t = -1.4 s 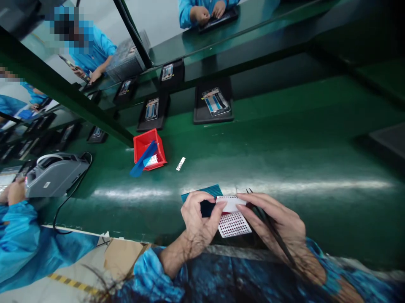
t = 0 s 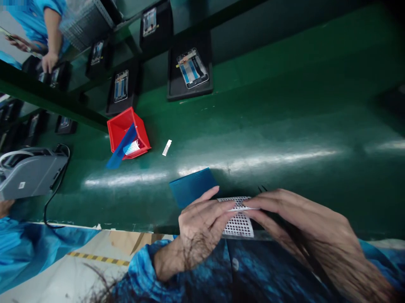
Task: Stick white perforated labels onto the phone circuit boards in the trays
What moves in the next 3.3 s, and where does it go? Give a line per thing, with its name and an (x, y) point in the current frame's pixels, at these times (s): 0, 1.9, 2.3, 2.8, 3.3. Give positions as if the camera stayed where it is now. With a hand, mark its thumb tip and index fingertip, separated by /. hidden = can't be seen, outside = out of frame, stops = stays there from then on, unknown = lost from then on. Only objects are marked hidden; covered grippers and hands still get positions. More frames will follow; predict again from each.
white perforated label sheet: (236, 217) (248, 250) (246, 250) (245, 245) (250, 251)
black tweezers: (296, 236) (283, 233) (286, 232) (295, 238) (305, 245)
left hand: (230, 216)/(237, 205) (230, 234)/(241, 227) (230, 229)/(238, 222) (230, 228)/(235, 219) (229, 238)/(239, 227)
right hand: (257, 220)/(248, 209) (264, 227)/(249, 228) (259, 230)/(247, 216) unknown

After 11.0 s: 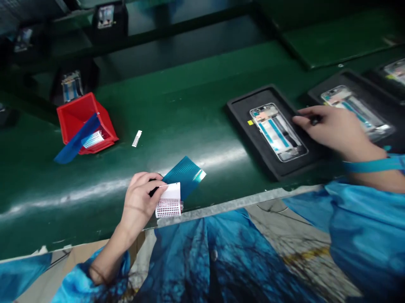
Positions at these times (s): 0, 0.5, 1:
white perforated label sheet: (169, 201) (190, 205) (174, 212)
blue film sheet: (184, 178) (195, 176) (186, 189)
black tweezers: (315, 120) (280, 122) (253, 137)
black tray with phone board: (276, 132) (246, 133) (223, 143)
left hand: (165, 187)/(169, 187) (184, 189)/(186, 190) (169, 196)/(171, 195)
right hand: (303, 116)/(308, 115) (270, 122)/(272, 115) (247, 133)/(248, 126)

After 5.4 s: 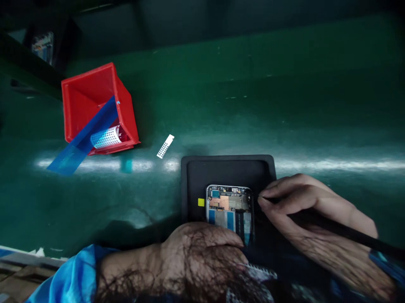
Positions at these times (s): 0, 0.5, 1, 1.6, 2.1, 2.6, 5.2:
black tweezers: (329, 226) (352, 214) (373, 240) outside (403, 279) (402, 273) (362, 217)
right hand: (268, 210)/(284, 221) (279, 207)/(298, 214) unknown

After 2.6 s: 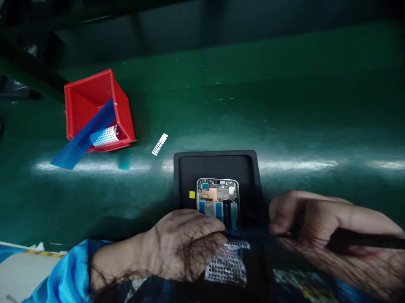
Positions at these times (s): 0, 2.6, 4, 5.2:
white perforated label sheet: (227, 263) hidden (232, 272) (186, 286)
blue film sheet: (248, 242) hidden (256, 251) (254, 277)
black tweezers: (342, 237) (318, 197) (315, 208) hidden
black tray with phone board: (218, 203) (218, 203) (218, 203) (228, 135)
right hand: (298, 249)/(321, 260) (275, 210)/(292, 212) (259, 206)/(276, 212) (243, 196)/(240, 181)

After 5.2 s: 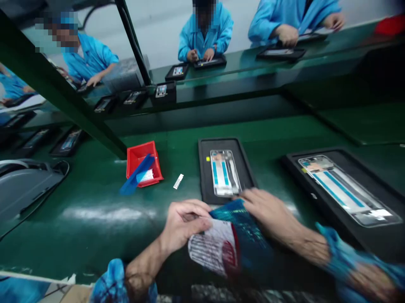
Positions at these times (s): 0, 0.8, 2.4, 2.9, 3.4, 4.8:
white perforated label sheet: (213, 246) (235, 278) (231, 259) (234, 266) (235, 268) (234, 271)
blue film sheet: (244, 231) (260, 269) (242, 243) (246, 249) stops
black tweezers: hidden hidden (284, 226) (283, 225) (284, 223) (262, 208)
black tray with phone board: (225, 172) (201, 124) stops
black tray with phone board: (343, 192) (350, 195) (225, 227) stops
left hand: (211, 225)/(212, 222) (236, 261)/(238, 255) (223, 250)/(237, 243) (223, 261)/(239, 254) (224, 261)/(233, 258) (224, 265)/(232, 259)
right hand: (241, 208)/(238, 200) (375, 161)/(370, 160) (266, 238)/(269, 233) (264, 240)/(270, 237) (265, 240)/(273, 235) (239, 216)/(249, 214)

